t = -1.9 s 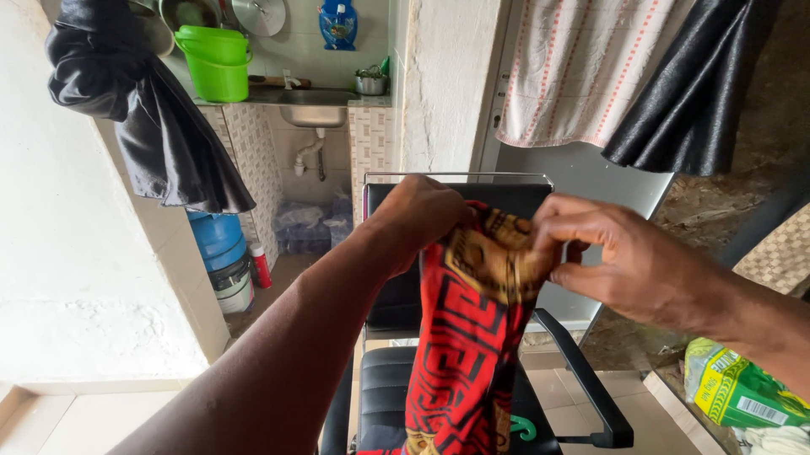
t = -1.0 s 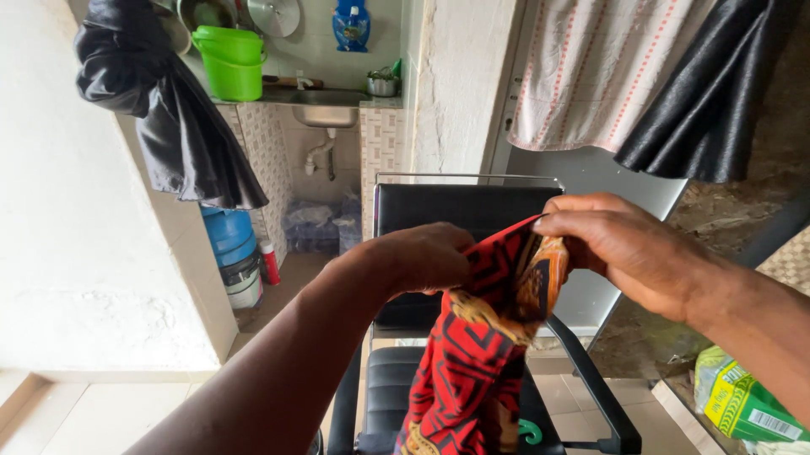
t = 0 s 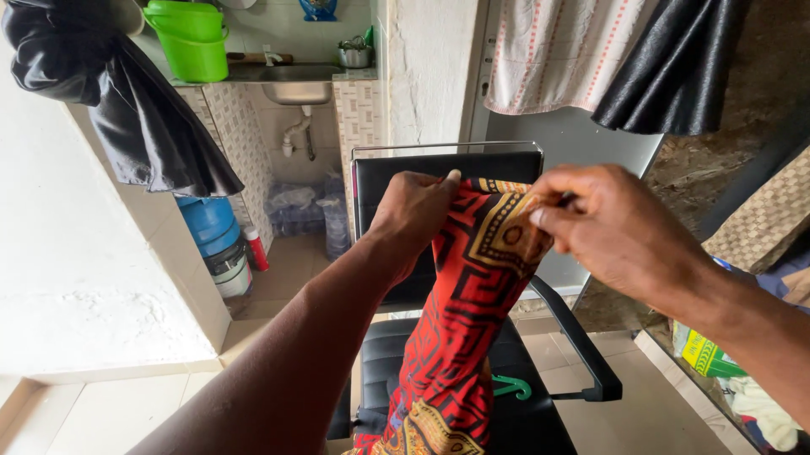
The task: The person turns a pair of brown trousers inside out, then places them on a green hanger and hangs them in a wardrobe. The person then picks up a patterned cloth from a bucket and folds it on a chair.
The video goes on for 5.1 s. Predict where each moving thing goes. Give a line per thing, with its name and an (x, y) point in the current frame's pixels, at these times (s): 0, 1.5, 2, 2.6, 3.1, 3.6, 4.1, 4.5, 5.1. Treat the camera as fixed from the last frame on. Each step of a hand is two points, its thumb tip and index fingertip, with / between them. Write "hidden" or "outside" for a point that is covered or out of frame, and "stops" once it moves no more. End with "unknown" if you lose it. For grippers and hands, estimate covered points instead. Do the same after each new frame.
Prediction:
red, black and gold patterned cloth: (463, 316) (476, 307) (476, 305) (472, 312) (474, 329) (479, 315) (486, 297) (476, 301) (486, 268)
left hand: (458, 172)/(468, 205) (488, 224)/(469, 237) (499, 154)/(513, 193) (466, 167)/(475, 195) (537, 244)/(515, 250) (524, 216)/(513, 206) (486, 159)/(443, 211) (453, 182)/(464, 184) (470, 94)/(509, 86)
right hand: (530, 222)/(522, 232) (559, 183)/(550, 201) (545, 168)/(552, 199) (556, 226)/(548, 235) (559, 208)/(559, 211) (533, 245)/(528, 235) (535, 211)/(537, 223) (491, 241)/(489, 248) (531, 127)/(519, 133)

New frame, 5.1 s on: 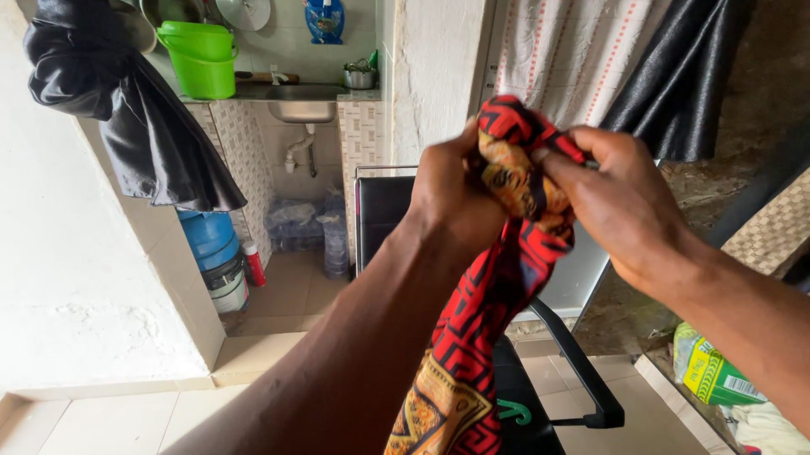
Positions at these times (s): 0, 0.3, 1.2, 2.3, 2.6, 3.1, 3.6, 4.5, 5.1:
red, black and gold patterned cloth: (491, 291) (478, 313) (491, 337) (489, 347) (485, 337) (490, 332) (477, 328) (464, 347) (465, 339)
left hand: (477, 122)/(514, 115) (497, 174)/(516, 177) (466, 200)/(488, 224) (469, 202)/(482, 236) (486, 225)/(493, 229) (483, 190)/(494, 214) (478, 220)/(481, 239) (477, 184)/(496, 220) (445, 198)/(454, 232)
right hand: (536, 155)/(524, 160) (570, 182)/(547, 180) (532, 219)/(521, 226) (563, 242)/(556, 248) (584, 203)/(558, 197) (541, 226)/(532, 231) (560, 213)/(542, 220) (544, 289)/(530, 284) (570, 219)/(561, 227)

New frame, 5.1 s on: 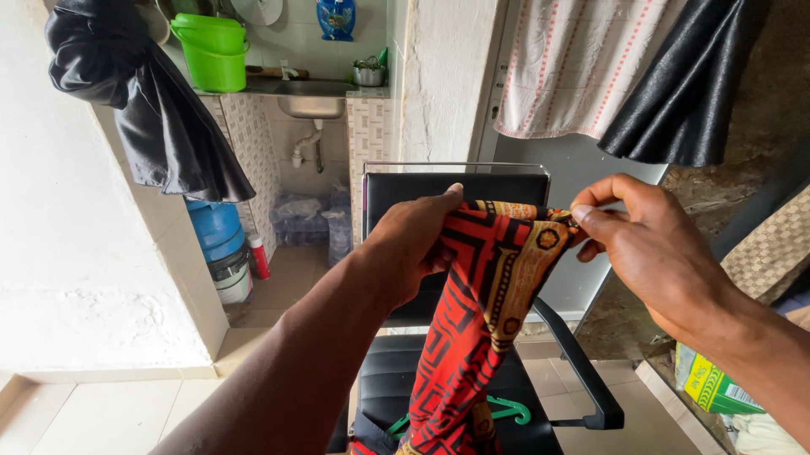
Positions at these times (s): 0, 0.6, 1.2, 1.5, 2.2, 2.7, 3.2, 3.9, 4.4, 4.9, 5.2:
red, black and gold patterned cloth: (471, 326) (480, 321) (462, 315) (467, 323) (489, 305) (488, 312) (472, 322) (479, 319) (503, 311) (491, 313) (498, 320)
left hand: (455, 188)/(463, 222) (502, 192)/(515, 208) (490, 172)/(497, 189) (530, 198)/(504, 203) (498, 162)/(508, 217) (514, 199)/(510, 226) (446, 189)/(462, 192) (483, 177)/(502, 199) (541, 178)/(535, 218) (493, 160)/(515, 193) (520, 170)/(531, 206)
right hand: (578, 212)/(569, 220) (577, 206)/(571, 216) (518, 222)/(528, 240) (548, 204)/(539, 223) (521, 221)/(520, 224) (556, 185)/(543, 206) (536, 241)/(543, 244) (550, 197)/(531, 210) (573, 165)/(547, 176) (548, 196)/(545, 210) (544, 199)/(533, 226)

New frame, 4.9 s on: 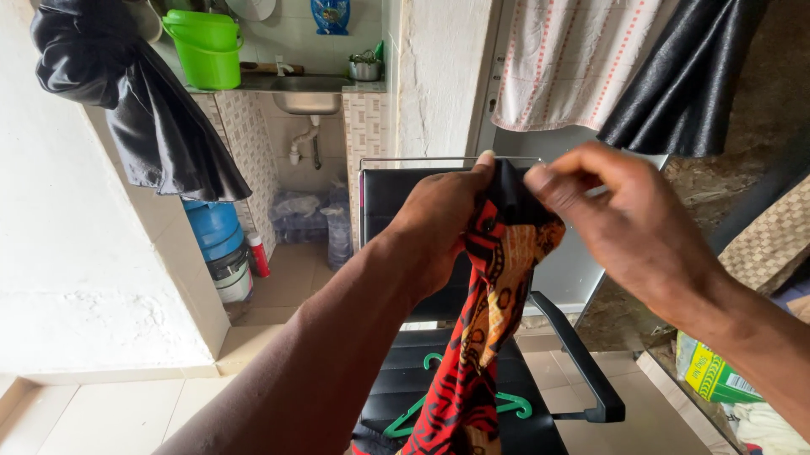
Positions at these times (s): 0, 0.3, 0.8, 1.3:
red, black and gold patterned cloth: (487, 313) (495, 320) (504, 315) (489, 316)
left hand: (488, 157)/(511, 190) (516, 167)/(528, 204) (547, 177)/(513, 177) (543, 174)/(532, 209)
right hand: (545, 193)/(542, 207) (540, 197)/(529, 224) (573, 169)/(555, 169) (531, 198)/(516, 203)

